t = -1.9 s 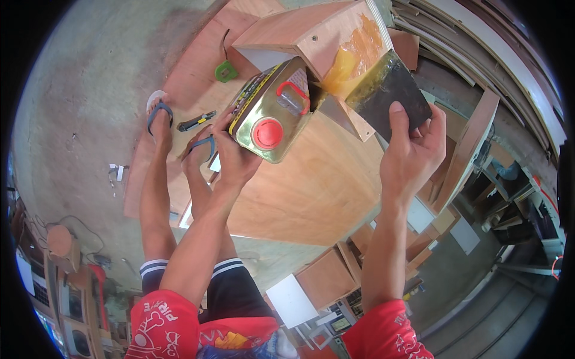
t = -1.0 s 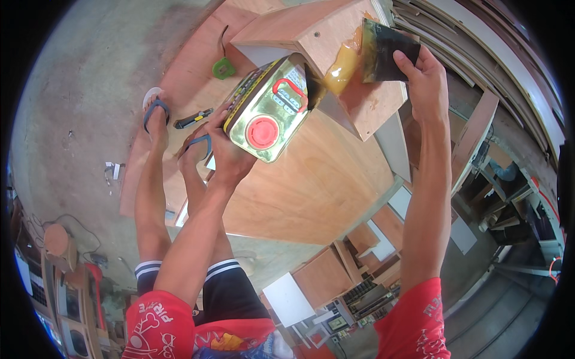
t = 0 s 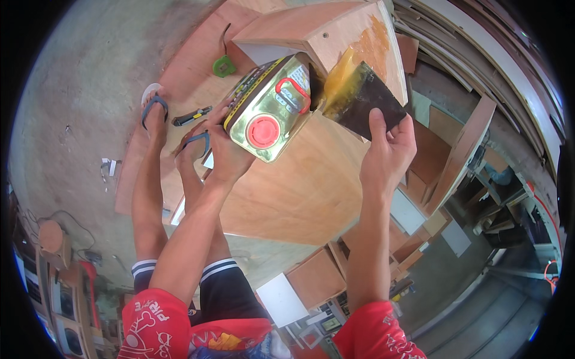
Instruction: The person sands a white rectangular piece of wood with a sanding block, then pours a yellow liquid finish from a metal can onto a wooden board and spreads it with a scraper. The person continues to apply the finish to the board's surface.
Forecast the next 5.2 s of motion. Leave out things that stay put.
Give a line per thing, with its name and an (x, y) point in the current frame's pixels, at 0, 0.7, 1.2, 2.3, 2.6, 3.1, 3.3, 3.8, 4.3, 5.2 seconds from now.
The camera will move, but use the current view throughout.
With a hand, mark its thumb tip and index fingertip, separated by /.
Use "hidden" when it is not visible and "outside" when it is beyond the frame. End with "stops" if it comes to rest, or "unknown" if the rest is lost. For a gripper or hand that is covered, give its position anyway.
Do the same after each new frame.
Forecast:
dark flat rectangular scraper: (365, 102) (393, 74) (381, 41) (369, 53) (371, 65) (370, 70) (372, 72) (381, 81) (424, 91) (388, 138)
right hand: (377, 107)/(380, 105) (404, 84)/(411, 79) (391, 33)/(390, 30) (378, 46)/(379, 38) (378, 56)/(381, 49) (378, 63)/(380, 52) (377, 66)/(380, 52) (394, 80)/(400, 68) (434, 104)/(440, 98) (392, 146)/(396, 142)

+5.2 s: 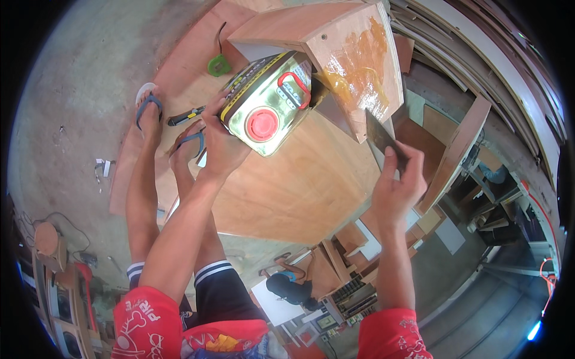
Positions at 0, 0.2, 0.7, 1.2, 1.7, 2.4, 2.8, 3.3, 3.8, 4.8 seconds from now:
dark flat rectangular scraper: (385, 139) (385, 111) (367, 70) (361, 106) (339, 127) (359, 131) (378, 120) (372, 99) (371, 91) (359, 91)
left hand: (261, 124)/(224, 98) (266, 125)/(225, 98) (264, 124)/(225, 96) (229, 118)/(229, 95) (261, 130)/(224, 99) stops
right hand: (388, 148)/(393, 144) (397, 118)/(402, 116) (374, 71)/(379, 69) (375, 129)/(384, 127) (361, 147)/(364, 147) (367, 151)/(364, 150) (379, 141)/(393, 148) (384, 106)/(401, 99) (383, 105)/(399, 95) (371, 93)/(379, 77)

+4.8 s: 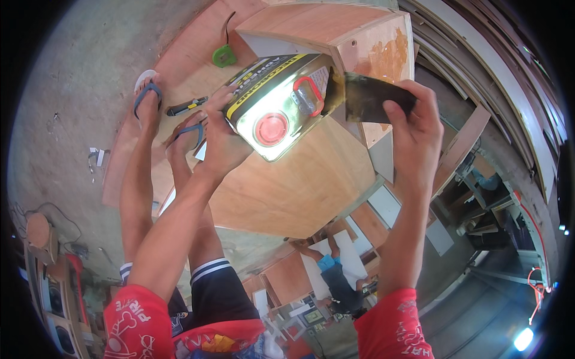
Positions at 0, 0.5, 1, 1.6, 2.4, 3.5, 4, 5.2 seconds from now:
dark flat rectangular scraper: (377, 99) (376, 131) (364, 108) (352, 135) (342, 147) (342, 244) (354, 193) (400, 55)
left hand: (269, 127)/(231, 93) (273, 131)/(235, 93) (270, 131)/(231, 98) (261, 126)/(225, 98) (258, 131)/(221, 100) unknown
right hand: (389, 102)/(398, 88) (378, 147)/(388, 164) (366, 120)/(375, 138) (360, 155)/(369, 165) (362, 164)/(369, 176) (355, 252)/(352, 235) (354, 221)/(357, 207) (383, 77)/(408, 70)

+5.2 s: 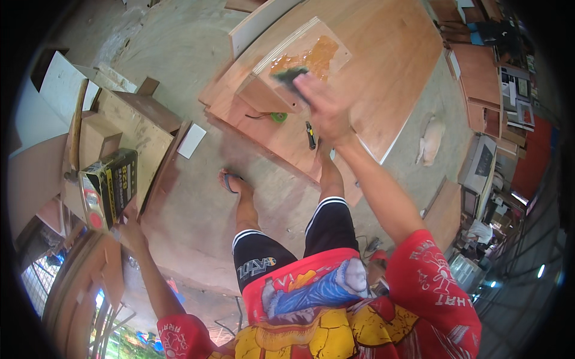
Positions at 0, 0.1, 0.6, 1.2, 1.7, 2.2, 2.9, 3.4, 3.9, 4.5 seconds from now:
dark flat rectangular scraper: (292, 83) (283, 99) (320, 98) (327, 75) (325, 68) (286, 112) (287, 98) (324, 36) (292, 63) (324, 76)
left hand: (134, 208)/(119, 211) (148, 214)/(129, 216) (205, 246)/(185, 246) (237, 170)/(218, 155) (284, 110)/(244, 64) (249, 122)/(214, 97) (233, 235)/(208, 226) (231, 247)/(208, 238) (227, 251)/(204, 242) (240, 215)/(228, 205)
right hand: (311, 96)/(300, 78) (299, 115)/(286, 97) (320, 114)/(316, 104) (341, 86)/(330, 73) (335, 77)/(332, 74) (310, 110)/(298, 100) (307, 93)/(298, 82) (332, 40)/(332, 41) (301, 70)/(301, 70) (319, 87)/(321, 62)

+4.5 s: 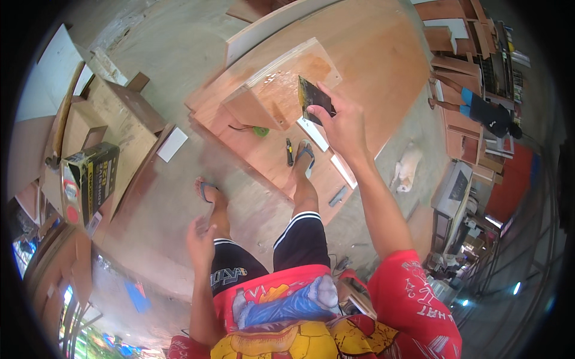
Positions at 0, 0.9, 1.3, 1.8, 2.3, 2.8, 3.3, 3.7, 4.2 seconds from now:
dark flat rectangular scraper: (314, 100) (289, 97) (282, 95) (318, 116) (326, 87) (346, 98) (321, 73) (316, 89) (302, 88)
left hand: (215, 226)/(204, 214) (286, 109)/(287, 122) (276, 109)/(279, 119) (321, 124)/(320, 131) (266, 195)/(264, 189) (253, 207)/(247, 199) (253, 218)/(248, 210) (303, 111)/(301, 122) (295, 95)/(294, 110)
right hand: (309, 110)/(314, 85) (337, 105)/(339, 78) (328, 114)/(324, 93) (330, 129)/(328, 119) (333, 88)/(330, 89) (351, 97)/(350, 96) (329, 85)/(321, 72) (323, 106)/(313, 87) (339, 110)/(347, 86)

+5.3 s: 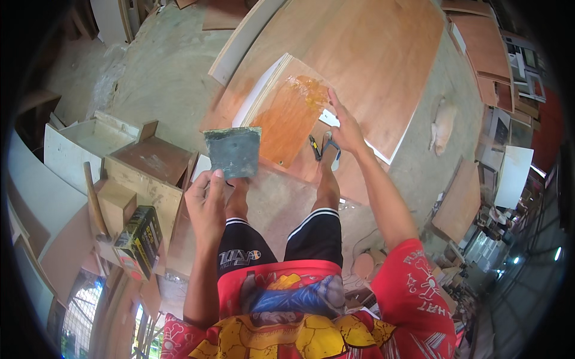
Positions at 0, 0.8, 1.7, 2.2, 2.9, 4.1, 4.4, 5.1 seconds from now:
dark flat rectangular scraper: (233, 153) (285, 145) (324, 88) (235, 133) (281, 84) (323, 68) (268, 108) (229, 127)
left hand: (219, 170)/(225, 185) (290, 161)/(295, 165) (215, 225)/(217, 219) (214, 224)/(215, 216) (214, 204)/(213, 194) (249, 154)/(238, 122) (254, 150)/(240, 121) (256, 147)/(238, 120)
right hand: (337, 125)/(328, 90) (298, 165)/(300, 150) (323, 93)/(323, 94) (244, 147)/(240, 137) (286, 94)/(291, 90) (325, 71)/(328, 66) (281, 120)/(277, 102) (236, 129)/(242, 128)

